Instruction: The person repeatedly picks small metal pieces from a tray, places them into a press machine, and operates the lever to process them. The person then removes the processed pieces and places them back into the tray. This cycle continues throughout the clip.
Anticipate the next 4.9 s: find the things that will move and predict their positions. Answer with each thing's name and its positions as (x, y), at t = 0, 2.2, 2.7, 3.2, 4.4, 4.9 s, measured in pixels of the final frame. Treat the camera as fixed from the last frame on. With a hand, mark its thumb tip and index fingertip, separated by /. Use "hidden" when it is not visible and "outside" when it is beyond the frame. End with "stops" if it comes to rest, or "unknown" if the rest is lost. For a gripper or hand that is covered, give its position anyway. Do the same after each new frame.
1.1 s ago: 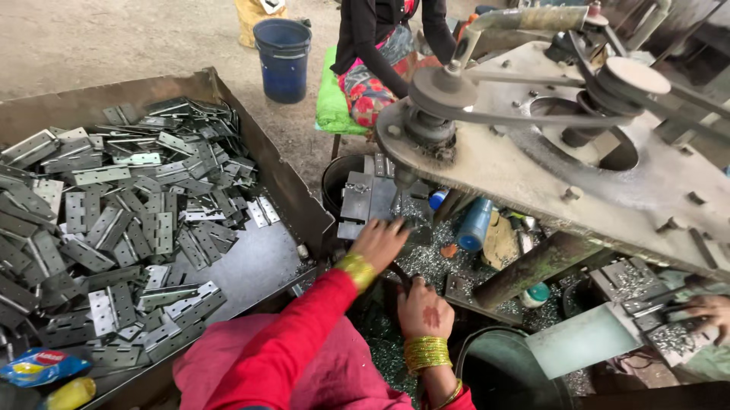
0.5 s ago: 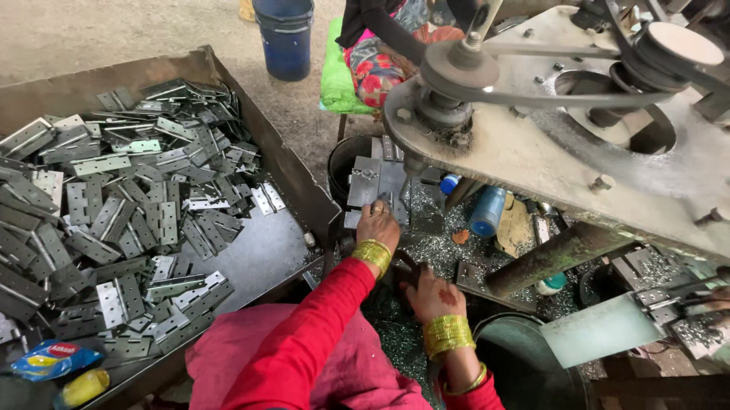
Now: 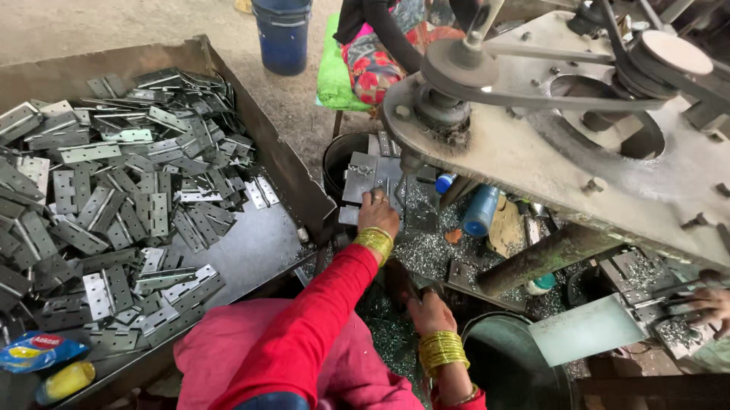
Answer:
bent metal press lever: (404, 285) (407, 261) (407, 261) hidden (432, 255) (421, 252)
small stack of steel hinges: hidden hidden hidden hidden (216, 216) (234, 232)

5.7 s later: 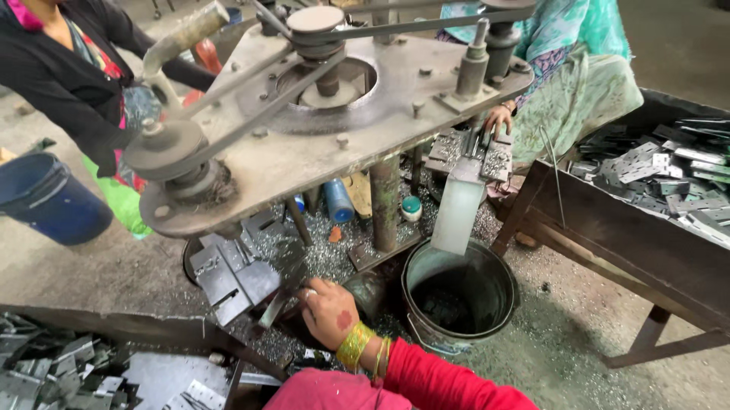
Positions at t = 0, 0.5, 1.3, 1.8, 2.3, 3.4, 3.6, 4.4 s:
bent metal press lever: (292, 290) (297, 296) (323, 304) (312, 297) (346, 319) (336, 306) (347, 320) (318, 297)
small stack of steel hinges: outside (208, 401) (255, 275) (248, 263) (241, 258) (229, 249) (226, 245) (260, 264)
left hand: (193, 405)/(179, 382) outside/(207, 398) (274, 293)/(269, 285) (271, 279)/(268, 283) (265, 280)/(255, 275) (254, 269)/(251, 263) (252, 263)/(242, 252) (270, 275)/(265, 270)
right hand: (305, 307)/(301, 297) (319, 316)/(314, 307) (338, 313)/(336, 302) (323, 320)/(325, 297) (354, 337)/(365, 325) (348, 323)/(361, 315) (352, 336)/(359, 323) (332, 304)/(335, 300)

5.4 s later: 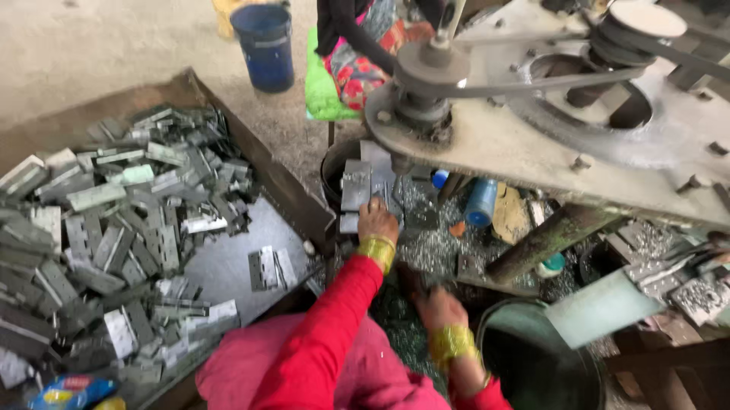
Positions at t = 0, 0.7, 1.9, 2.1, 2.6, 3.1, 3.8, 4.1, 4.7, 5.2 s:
bent metal press lever: (413, 282) (413, 293) (415, 303) (415, 292) (418, 285) (419, 296) (402, 247) (404, 241) (403, 263) (408, 263)
small stack of steel hinges: (381, 197) (375, 192) (379, 189) (375, 182) (376, 183) (366, 180) (378, 175) (378, 175) hidden hidden
steel hinge: (262, 269) (262, 269) (262, 269) (262, 269) (262, 269) (262, 269) (247, 250) (255, 267) (308, 250) (382, 212)
left hand: (388, 229)/(384, 225) (383, 225)/(381, 221) (384, 217)/(380, 204) (385, 220)/(382, 212) (388, 207)/(380, 191) (381, 215)/(377, 198) (269, 248)/(262, 236) (267, 271)/(260, 261) (313, 257)/(314, 254) (397, 236)/(387, 224)
right hand: (417, 306)/(429, 306) (415, 306)/(427, 306) (414, 320)/(424, 318) (417, 308)/(429, 307) (420, 303)/(435, 300) (423, 316)/(433, 318) (416, 250)/(430, 248) (418, 245)/(431, 241) (418, 274)/(428, 271) (406, 289)/(426, 271)

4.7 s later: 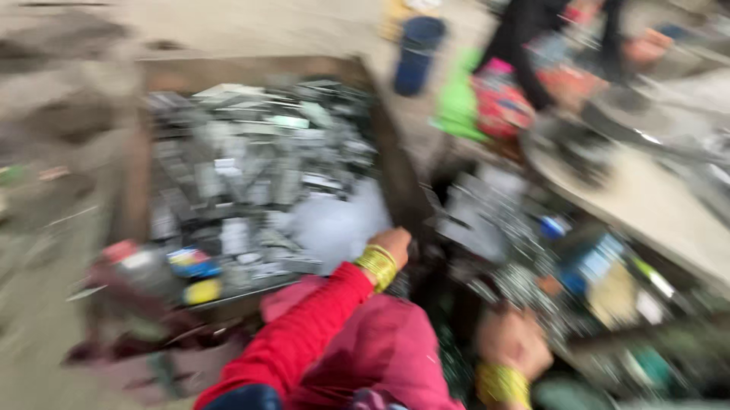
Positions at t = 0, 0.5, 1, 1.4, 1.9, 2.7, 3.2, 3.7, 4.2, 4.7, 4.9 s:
bent metal press lever: (485, 294) (493, 295) (476, 331) (479, 334) (478, 329) (475, 336) (498, 294) (495, 293) (478, 334) (475, 338) (477, 327)
steel hinge: (405, 241) (488, 236) (487, 218) (491, 212) (486, 211) (494, 197) hidden hidden hidden hidden hidden
steel hinge: hidden hidden hidden hidden hidden hidden (490, 253) (485, 242) (487, 229) (487, 226) (489, 220)
left hand: (401, 251)/(402, 248) (488, 266)/(481, 250) (488, 244)/(486, 231) (493, 246)/(485, 232) (488, 239)/(487, 228) (489, 233)/(487, 220) (488, 264)/(497, 257) (484, 259)/(482, 254) (485, 253)/(482, 248) stops
right hand: (497, 311)/(509, 313) (483, 319)/(508, 312) (470, 354)/(481, 355) (472, 353)/(482, 359) (475, 350)/(486, 360) (466, 358)/(477, 361) (496, 310)/(511, 315) (481, 316)/(508, 309) (469, 358)/(482, 359) (470, 354)/(482, 356) (485, 361)/(488, 353)

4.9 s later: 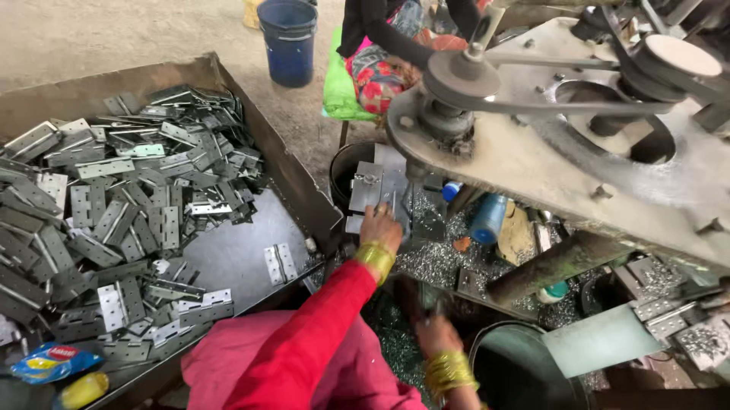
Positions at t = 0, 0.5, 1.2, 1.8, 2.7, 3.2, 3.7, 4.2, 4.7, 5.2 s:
bent metal press lever: (411, 301) (414, 294) (411, 308) (406, 262) (410, 264) (409, 270) (412, 312) (412, 307) (415, 303) (416, 301)
steel hinge: (279, 263) (279, 263) (279, 263) (269, 257) (366, 212) (389, 207) (390, 201) (384, 196) (385, 190) (387, 185)
steel hinge: (388, 200) (388, 189) (383, 184) (394, 184) (394, 184) hidden hidden hidden hidden hidden
left hand: (396, 233)/(392, 231) (393, 222)/(390, 223) (395, 215)/(391, 206) (305, 273)/(285, 242) (359, 232)/(359, 223) (397, 248)/(394, 244) (393, 234)/(390, 230) (396, 222)/(394, 213) (393, 219)/(391, 212) (393, 220)/(392, 205)
right hand: (426, 330)/(427, 321) (418, 317)/(429, 322) (411, 334)/(422, 335) (417, 277)/(436, 282) (411, 279)/(429, 279) (405, 294)/(428, 276) (409, 334)/(419, 334) (407, 327)/(419, 327) (415, 328)/(422, 325) (417, 316)/(435, 310)

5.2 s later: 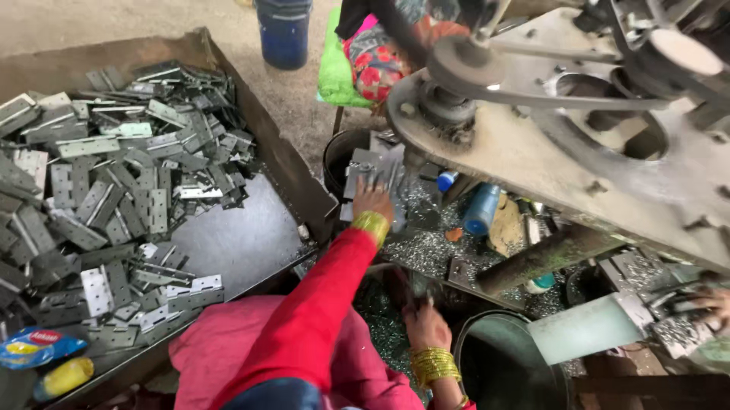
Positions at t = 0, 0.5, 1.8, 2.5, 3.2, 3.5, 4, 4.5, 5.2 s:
bent metal press lever: (407, 290) (417, 263) (403, 292) (403, 294) (404, 280) (403, 298) (410, 244) (407, 238) (408, 244)
steel hinge: hidden (402, 199) (378, 194) (382, 180) (380, 175) (379, 173) hidden hidden hidden
bunch of steel hinges: hidden hidden hidden (191, 292) (191, 292) (191, 292) (175, 281) (237, 260) (269, 251)
steel hinge: hidden hidden hidden hidden hidden hidden hidden (195, 247) (226, 246)
left hand: (386, 209)/(385, 193) (400, 222)/(400, 216) (388, 217)/(386, 211) (391, 207)/(386, 200) (391, 209)/(387, 198) (395, 200)/(388, 188) (220, 286)/(219, 287) (212, 264)/(214, 263) (221, 254)/(217, 245)
right hand: (407, 305)/(425, 299) (418, 265)/(428, 258) (405, 307)/(417, 312) (403, 308)/(419, 309) (411, 303)/(425, 298) (400, 320)/(412, 325) (432, 261)/(452, 257) (437, 246)/(446, 248) (426, 248)/(437, 255)

